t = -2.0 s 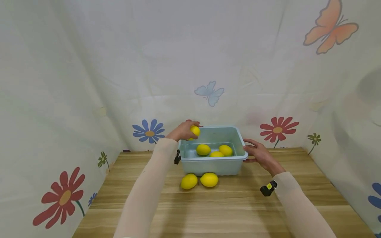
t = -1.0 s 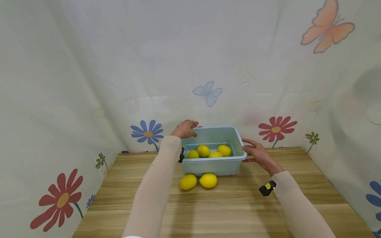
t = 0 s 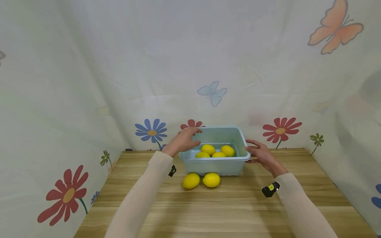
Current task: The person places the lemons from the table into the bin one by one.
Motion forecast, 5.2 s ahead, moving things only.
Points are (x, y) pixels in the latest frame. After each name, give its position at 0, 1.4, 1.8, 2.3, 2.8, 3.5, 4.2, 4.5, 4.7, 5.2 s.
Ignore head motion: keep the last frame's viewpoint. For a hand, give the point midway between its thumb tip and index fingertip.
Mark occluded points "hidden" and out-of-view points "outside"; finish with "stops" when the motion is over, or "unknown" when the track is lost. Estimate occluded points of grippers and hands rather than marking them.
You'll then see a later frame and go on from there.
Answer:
yellow lemon: (191, 180) (191, 180) (191, 180) (192, 181) (192, 182) (193, 189) (194, 192) (195, 188) (196, 186) (194, 175)
left hand: (198, 136) (197, 166) (196, 175) (195, 179) (193, 179) (194, 188) (196, 191) (197, 187) (197, 185) (195, 174)

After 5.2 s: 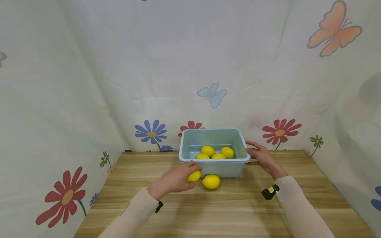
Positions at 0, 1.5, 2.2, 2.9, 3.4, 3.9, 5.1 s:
yellow lemon: (193, 176) (194, 138) (195, 134) (195, 136) (195, 137) (192, 155) (192, 155)
left hand: (195, 176) (195, 139) (194, 135) (196, 135) (196, 136) (197, 134) (197, 140)

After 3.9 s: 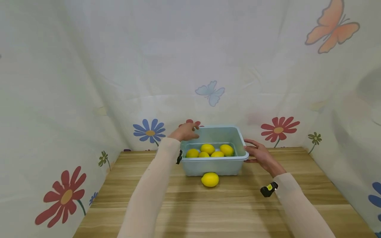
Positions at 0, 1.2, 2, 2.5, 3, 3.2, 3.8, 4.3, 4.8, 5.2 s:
yellow lemon: (210, 180) (210, 180) (210, 180) (210, 180) (211, 181) (211, 181) (212, 181) (213, 184) (213, 188) (214, 193)
left hand: (196, 132) (196, 138) (205, 158) (211, 173) (211, 178) (211, 178) (212, 180) (212, 183) (213, 186) (213, 193)

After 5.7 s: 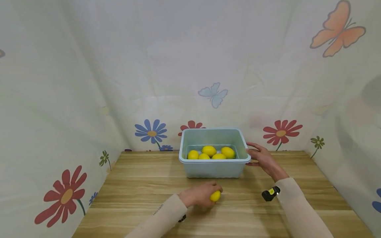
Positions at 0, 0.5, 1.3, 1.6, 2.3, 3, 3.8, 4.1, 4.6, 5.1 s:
yellow lemon: (215, 195) (214, 188) (209, 168) (205, 160) (200, 142) (197, 134) (195, 132) (200, 143) (202, 148) (202, 148)
left hand: (214, 195) (214, 189) (209, 170) (206, 160) (201, 143) (198, 135) (195, 132) (193, 132) (194, 131) (191, 134)

